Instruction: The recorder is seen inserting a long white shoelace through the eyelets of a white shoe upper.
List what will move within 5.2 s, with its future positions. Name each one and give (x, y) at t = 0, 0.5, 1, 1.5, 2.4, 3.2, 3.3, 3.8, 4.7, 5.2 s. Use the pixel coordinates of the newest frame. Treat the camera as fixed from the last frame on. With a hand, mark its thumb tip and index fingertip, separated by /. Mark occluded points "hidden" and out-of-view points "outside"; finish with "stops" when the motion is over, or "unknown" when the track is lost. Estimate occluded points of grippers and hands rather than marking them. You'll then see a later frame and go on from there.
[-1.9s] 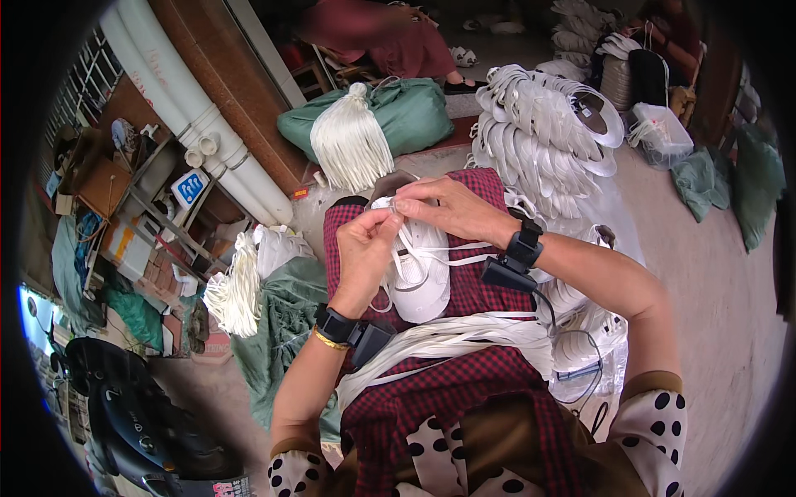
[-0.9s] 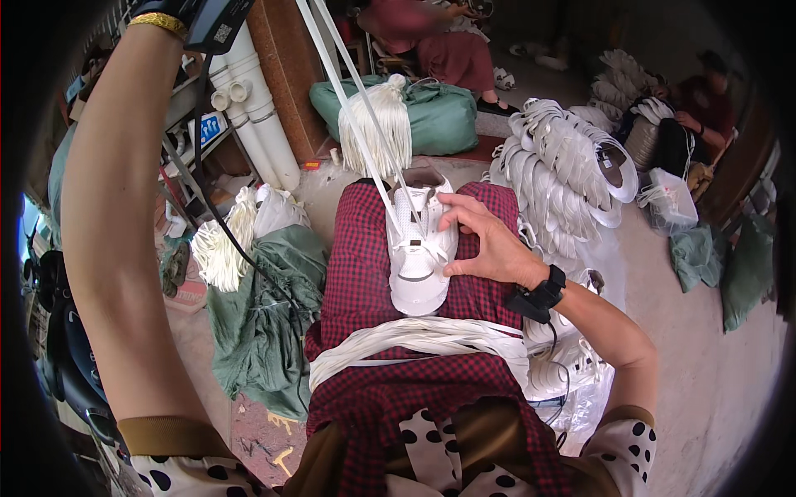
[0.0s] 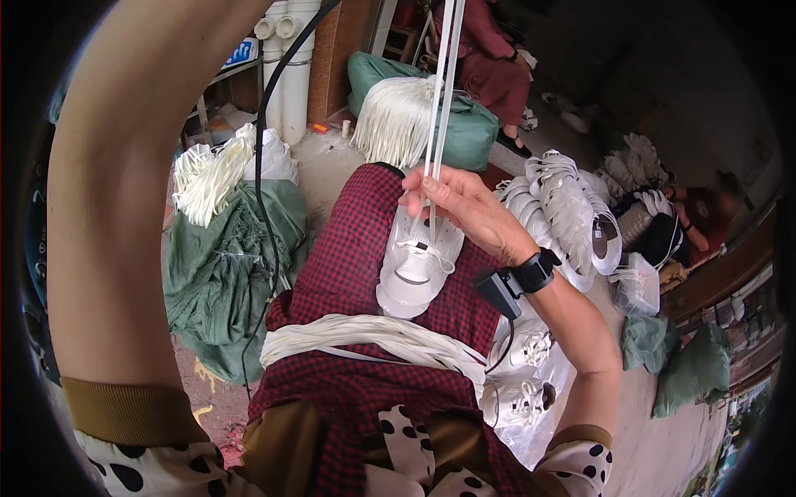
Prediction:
long white shoelace: (434, 168) (416, 234) (422, 236) (425, 237) (420, 237) (419, 236) (418, 236) (422, 237) (457, 180) (454, 210)
right hand: (427, 181)/(422, 191) (435, 179)/(437, 193) (431, 178)/(432, 194) (426, 176)/(427, 194) (425, 174)/(432, 195) (420, 179)/(420, 193) (420, 179)/(420, 194) (420, 178)/(419, 192) (439, 90)/(443, 109) (484, 119)/(477, 153)

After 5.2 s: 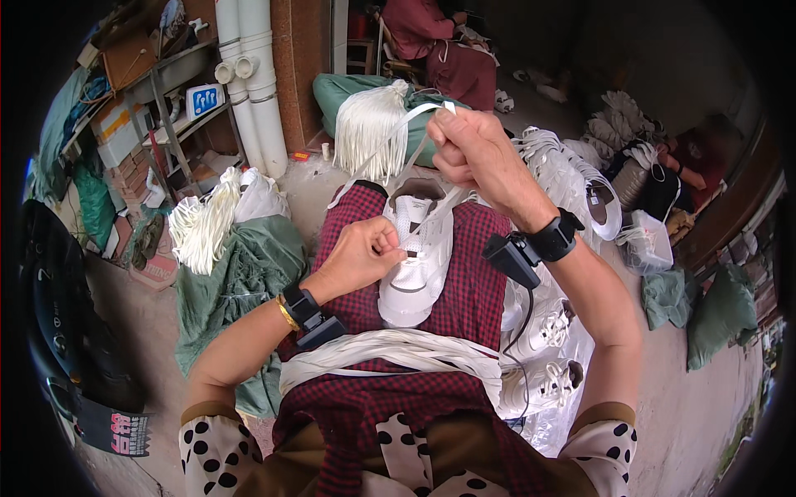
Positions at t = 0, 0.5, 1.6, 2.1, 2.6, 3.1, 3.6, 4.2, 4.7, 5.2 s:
white shoe upper: (415, 257) (412, 282) (414, 254) stops
long white shoelace: (432, 214) (357, 182) (414, 242) (417, 245) (414, 249) (416, 247) (414, 247) (418, 245) (417, 278) (410, 259)
left hand: (400, 250)/(396, 248) (415, 256)/(412, 247) (274, 190)/(290, 189) (280, 191)/(284, 184) (391, 238)/(380, 240) (386, 240)/(374, 240) (380, 254)/(376, 243) (140, 189)/(139, 185) unknown
right hand: (435, 119)/(437, 153) (360, 179)/(383, 226) (593, 180)/(586, 186) (532, 210)/(525, 200) (440, 243)/(452, 244) (455, 249)/(457, 240) (486, 244)/(486, 240) (653, 246)/(650, 239) (730, 267)/(731, 252) (443, 241)/(438, 241)

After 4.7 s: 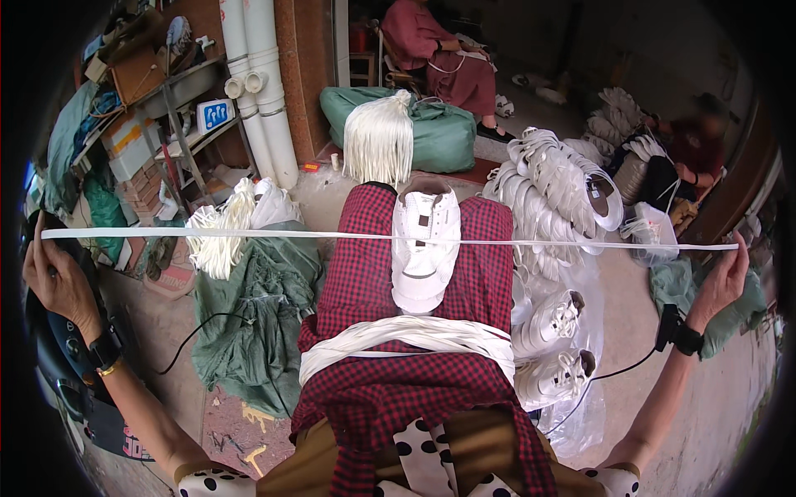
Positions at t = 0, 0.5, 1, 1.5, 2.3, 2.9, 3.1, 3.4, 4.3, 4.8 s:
long white shoelace: (423, 240) (420, 256) (422, 256) (424, 255) (420, 258) (419, 257) (415, 257) (409, 260) (419, 248) (429, 261)
left hand: (52, 238)/(47, 220) (378, 220)/(383, 212) (391, 241)/(394, 234) (392, 244)/(395, 236) (386, 242)/(392, 231) (399, 238)/(396, 239) (401, 237)/(399, 239) (391, 244)/(396, 237) (450, 198)/(450, 207) (428, 232)/(426, 235)
right hand: (727, 239)/(726, 224) (450, 234)/(445, 235) (445, 239)/(435, 234) (438, 240)/(438, 238) (451, 250)/(441, 238) (421, 231)/(420, 217) (415, 236)/(416, 218) (409, 240)/(411, 220) (464, 192)/(466, 177) (447, 256)/(441, 228)

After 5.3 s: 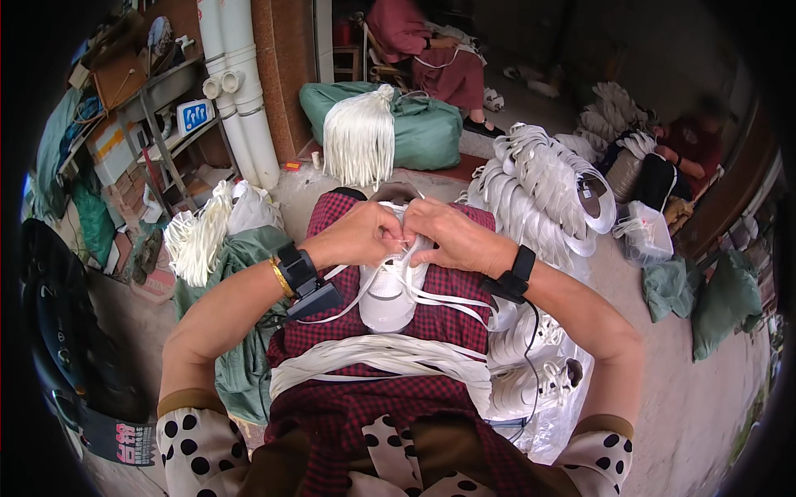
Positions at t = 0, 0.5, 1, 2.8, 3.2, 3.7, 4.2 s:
long white shoelace: (400, 267) (397, 262) (403, 262) (391, 248) (393, 250) (405, 238) (396, 254)
left hand: (398, 244)/(393, 245) (387, 206)/(392, 203) (396, 219)/(404, 219) (366, 266)/(366, 251) (381, 250)/(363, 250) (379, 244)/(380, 227) (384, 257)/(392, 246)
right hand: (415, 265)/(414, 242) (394, 224)/(393, 232) (408, 210)/(403, 211) (415, 251)/(404, 237) (404, 241)/(410, 237) (458, 225)/(466, 224) (419, 272)/(412, 260)

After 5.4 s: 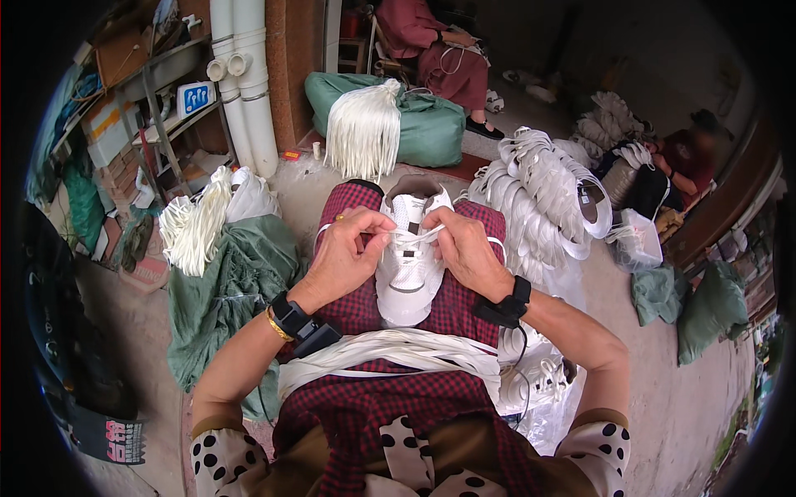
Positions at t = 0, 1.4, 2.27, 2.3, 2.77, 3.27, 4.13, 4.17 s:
left hand: (386, 236)/(390, 228) (373, 238)/(376, 225) (388, 238)/(382, 229) (388, 237)/(382, 229) (394, 227)/(403, 230) (406, 219)/(414, 216) (399, 248)/(398, 242) (398, 249)/(397, 243)
right hand: (444, 228)/(429, 224) (433, 246)/(433, 229) (433, 247)/(420, 235) (433, 248)/(420, 236) (419, 247)/(418, 239) (416, 249)/(419, 242) stops

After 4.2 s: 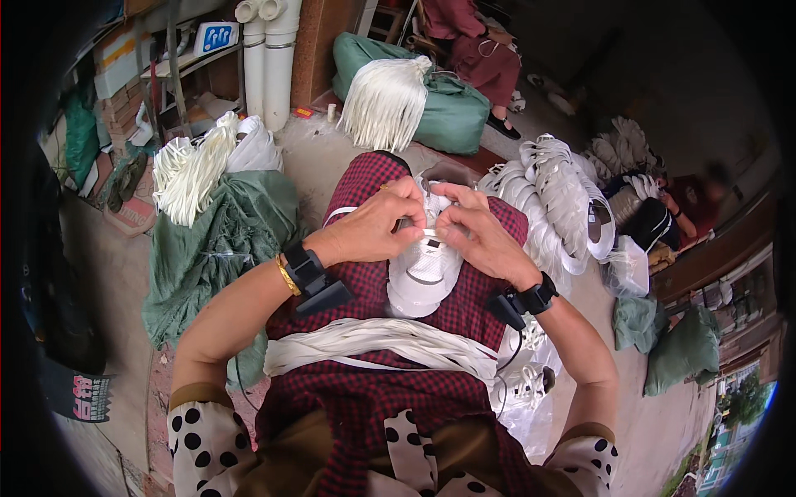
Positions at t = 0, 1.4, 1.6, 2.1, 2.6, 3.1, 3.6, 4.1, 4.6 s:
long white shoelace: (432, 230) (424, 227) (429, 226) (429, 229) (437, 222) (434, 227) (420, 219) (432, 225) (432, 221)
left hand: (417, 234)/(417, 227) (404, 235)/(405, 219) (407, 230)/(410, 220) (404, 239)/(405, 226) (408, 232)/(410, 202) stops
right hand: (440, 236)/(444, 233) (454, 220)/(455, 215) (452, 221)/(453, 214) (450, 216)/(451, 213) (483, 221)/(488, 201) (456, 246)/(458, 217) (435, 230)/(446, 228) (458, 225)/(472, 228) (455, 216)/(454, 207)

